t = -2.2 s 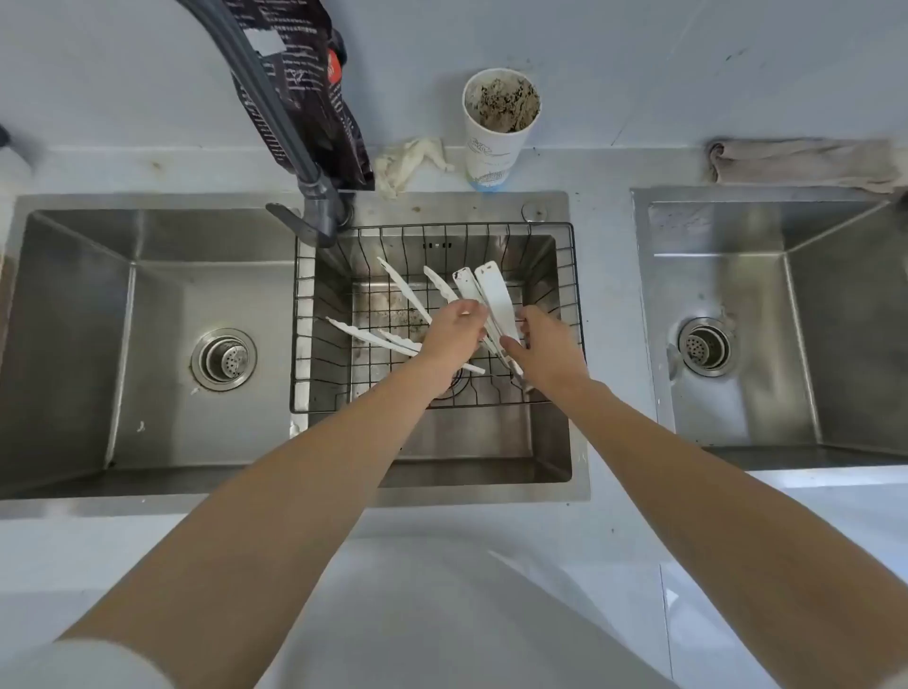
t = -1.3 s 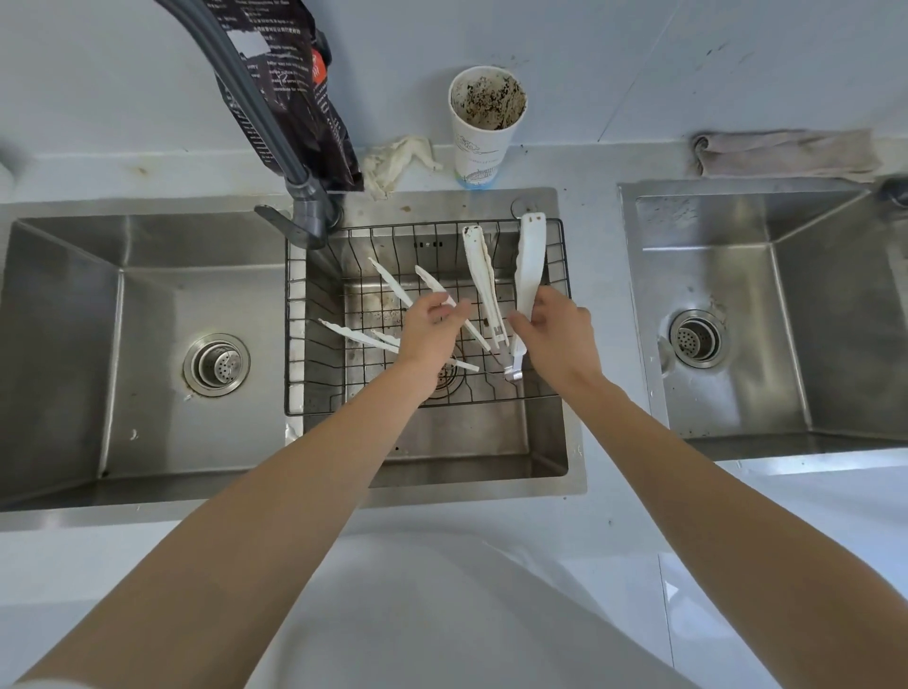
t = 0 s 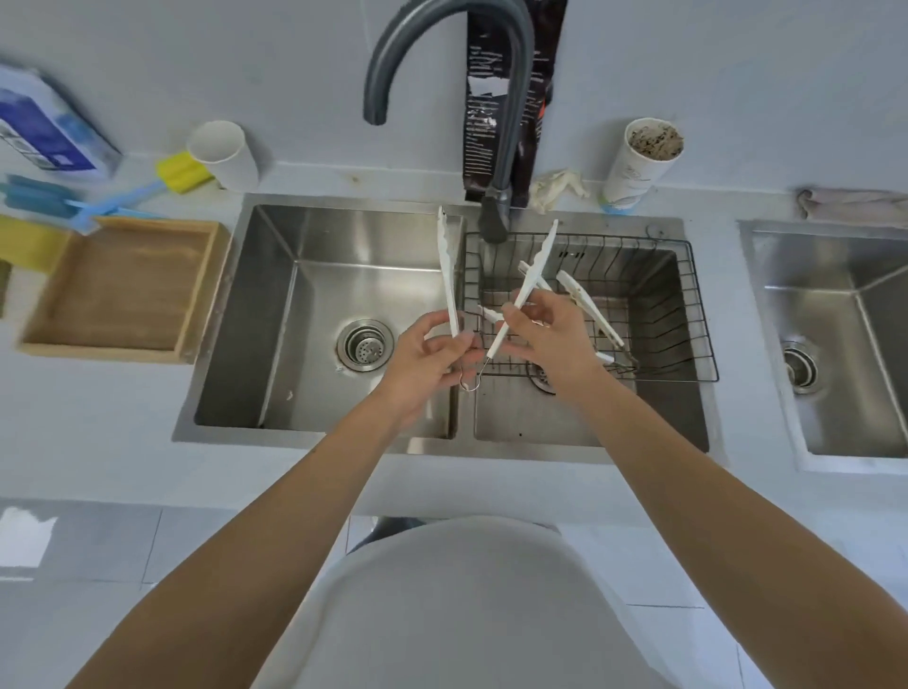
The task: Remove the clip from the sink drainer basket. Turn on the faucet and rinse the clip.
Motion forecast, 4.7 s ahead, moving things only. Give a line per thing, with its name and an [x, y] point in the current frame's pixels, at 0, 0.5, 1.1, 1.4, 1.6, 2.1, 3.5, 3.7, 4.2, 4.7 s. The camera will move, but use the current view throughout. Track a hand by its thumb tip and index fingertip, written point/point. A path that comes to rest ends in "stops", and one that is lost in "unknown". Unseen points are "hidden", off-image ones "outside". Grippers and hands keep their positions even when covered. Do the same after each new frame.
white plastic tongs: [482, 305] [411, 305] [411, 274] [379, 258] [362, 250] [373, 240] [392, 249] [401, 243] [419, 247] [430, 237]
gray gooseneck faucet: [518, 71] [518, 71] [518, 71] [525, 60] [529, 60] [539, 63] [528, 56] stops
left hand: [471, 334]/[465, 317] [414, 353]/[392, 316] [419, 328]/[407, 302] [385, 314]/[378, 296] [371, 307]/[362, 290] [383, 296]/[375, 280] [399, 300]/[393, 284] [403, 297]/[400, 282] [403, 274]/[410, 270] [410, 238]/[403, 217]
right hand: [504, 311]/[506, 309] [432, 300]/[441, 297] [447, 256]/[455, 259] [476, 223]/[487, 211] [479, 214]/[489, 187] [485, 212]/[483, 208] [462, 228]/[480, 205] [429, 226]/[435, 241] [418, 247]/[425, 242] [421, 242]/[430, 233]

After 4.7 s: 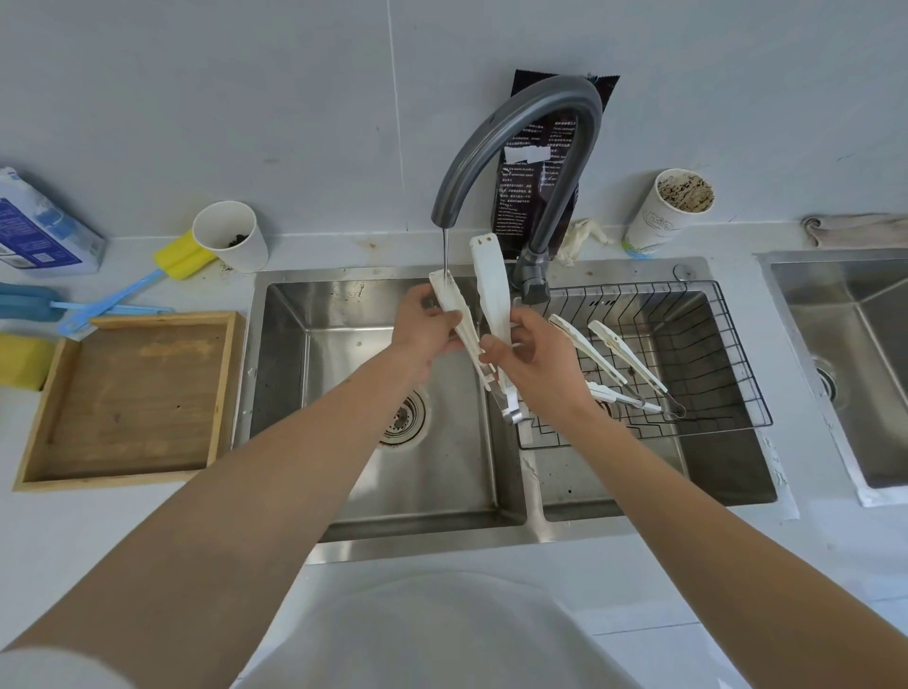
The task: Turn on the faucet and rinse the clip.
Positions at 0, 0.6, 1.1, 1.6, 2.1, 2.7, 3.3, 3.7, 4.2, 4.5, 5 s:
white plastic tongs: [485, 321] [491, 309] [490, 306] [491, 307] [504, 299] [491, 280] [494, 272] [490, 268] [495, 255] [489, 259] [485, 265]
left hand: [457, 319]/[444, 295] [443, 282]/[449, 278] [455, 294]/[466, 290] [439, 257]/[455, 260] [460, 234]/[469, 255] [440, 251]/[466, 282] [454, 263]/[458, 265] [442, 254]/[461, 283] [484, 280]/[477, 278] [479, 311]/[481, 295] [441, 266]/[463, 290]
right hand: [488, 337]/[492, 323] [489, 340]/[481, 354] [483, 334]/[473, 348] [484, 337]/[477, 349] [496, 320]/[477, 335] [473, 312]/[467, 336] [479, 295]/[472, 328] [465, 301]/[456, 331] [479, 272]/[459, 289] [477, 271]/[451, 295] [462, 277]/[437, 289]

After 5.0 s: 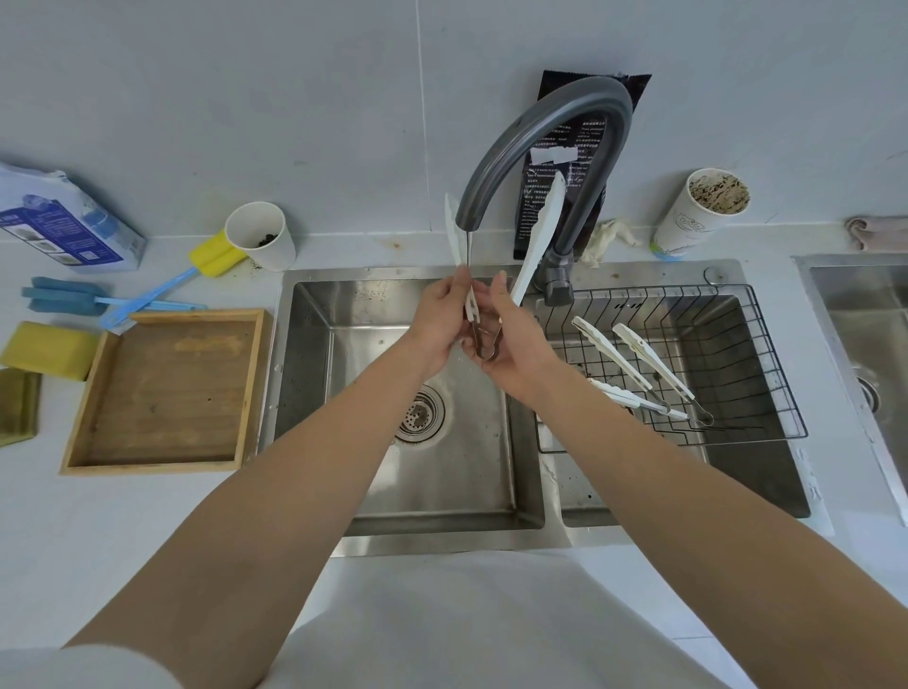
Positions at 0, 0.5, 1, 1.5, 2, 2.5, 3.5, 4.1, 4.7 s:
white plastic tongs: [508, 267] [504, 273] [511, 282] [511, 295] [506, 311] [516, 322] [540, 331] [528, 320] [488, 278]
left hand: [464, 268]/[485, 292] [480, 250]/[494, 271] [475, 243]/[492, 259] [460, 213]/[481, 242] [453, 222]/[482, 238] [449, 222]/[474, 244] [458, 255]/[478, 249] [491, 256]/[486, 260] [474, 285]/[460, 276]
right hand: [485, 279]/[460, 291] [489, 314]/[489, 310] [503, 333]/[509, 336] [506, 338]/[515, 357] [497, 372]/[502, 377] [514, 384]/[519, 393] [550, 378]/[541, 387] [533, 369]/[536, 385] [496, 319]/[489, 320]

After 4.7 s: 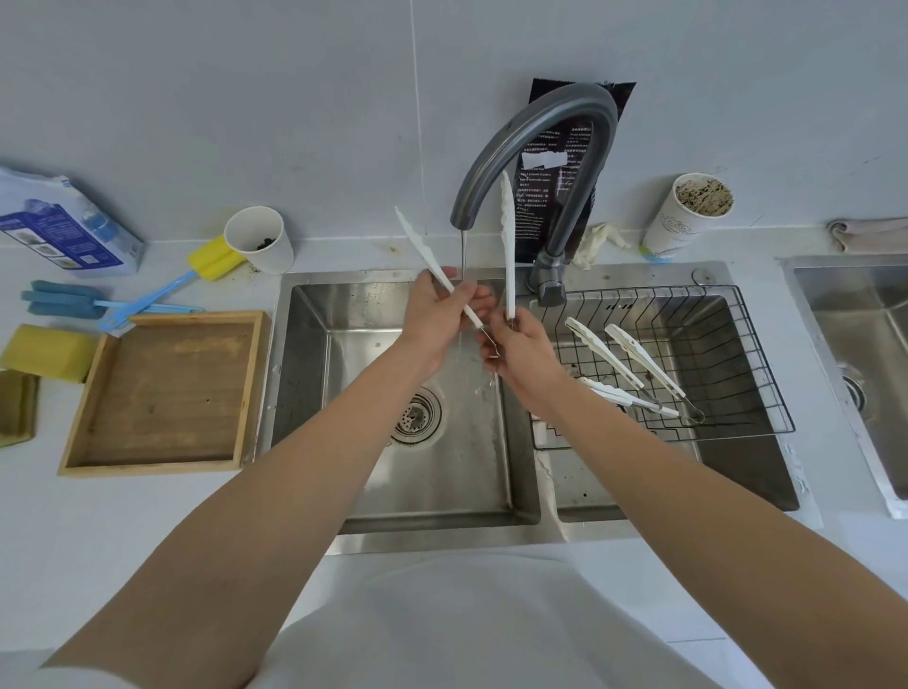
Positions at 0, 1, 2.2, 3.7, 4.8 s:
white plastic tongs: [482, 277] [455, 304] [471, 333] [479, 321] [475, 321]
left hand: [469, 284]/[456, 276] [453, 349]/[455, 339] [443, 339]/[458, 371] [447, 340]/[466, 375] [443, 339]/[456, 379]
right hand: [491, 317]/[484, 318] [453, 312]/[450, 317] [470, 265]/[463, 270] [460, 256]/[450, 253] [476, 241]/[461, 257]

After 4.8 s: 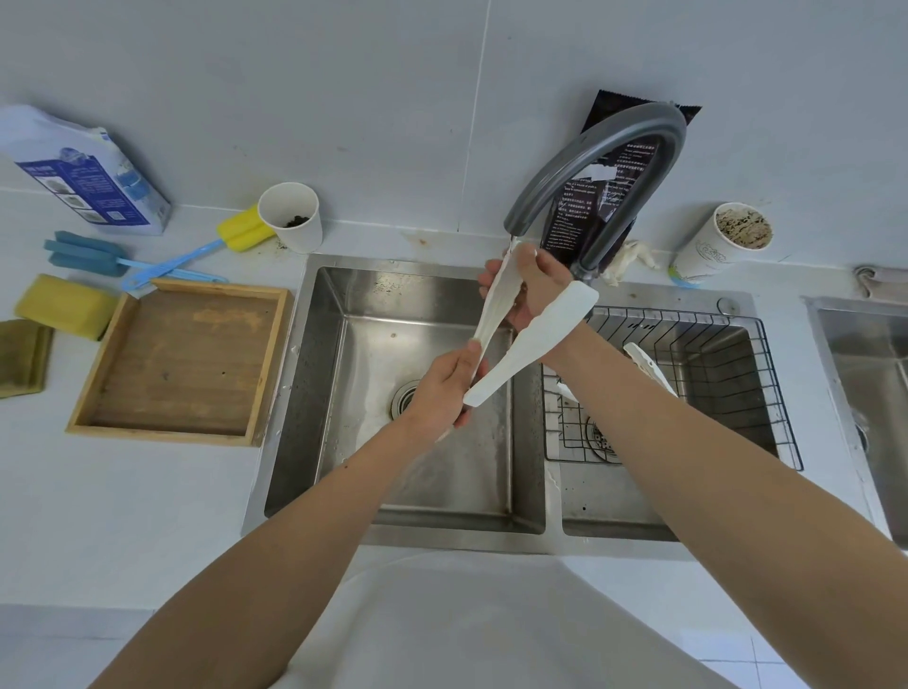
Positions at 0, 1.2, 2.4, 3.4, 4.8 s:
white plastic tongs: [511, 327] [510, 322] [486, 285] [514, 306] [453, 349]
left hand: [477, 341]/[485, 383] [471, 332]/[483, 371] [485, 329]/[488, 332] [505, 346]/[510, 357] [433, 367]/[437, 376]
right hand: [521, 247]/[502, 260] [493, 287]/[488, 276] [471, 281]/[477, 278] [540, 224]/[530, 248] [459, 365]/[475, 352]

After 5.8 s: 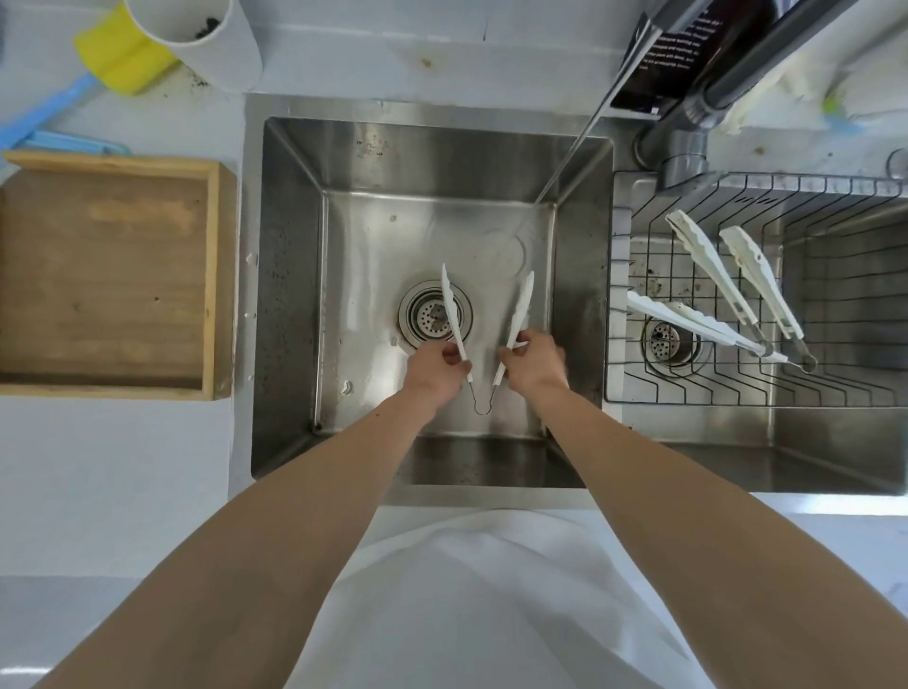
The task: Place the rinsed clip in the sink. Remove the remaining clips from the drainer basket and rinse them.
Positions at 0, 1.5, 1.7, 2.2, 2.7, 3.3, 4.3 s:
white plastic tongs: [485, 338] [500, 323] stops
white plastic tongs: [760, 294] [760, 294] [760, 294] [748, 273] [741, 286] [730, 290] [871, 285]
white plastic tongs: [702, 293] [702, 293] [702, 293] [730, 295] [714, 289] [708, 289] [704, 288]
left hand: [468, 363]/[470, 359] [536, 320]/[552, 316] [624, 318]/[625, 300] [726, 332]/[706, 294] [726, 327]/[715, 295] [720, 326]/[713, 318] [721, 341]/[709, 324]
right hand: [504, 348]/[513, 343] [588, 342]/[586, 309] [689, 330]/[687, 298] [782, 317]/[784, 291] [797, 315]/[803, 291] [795, 329]/[795, 314] outside

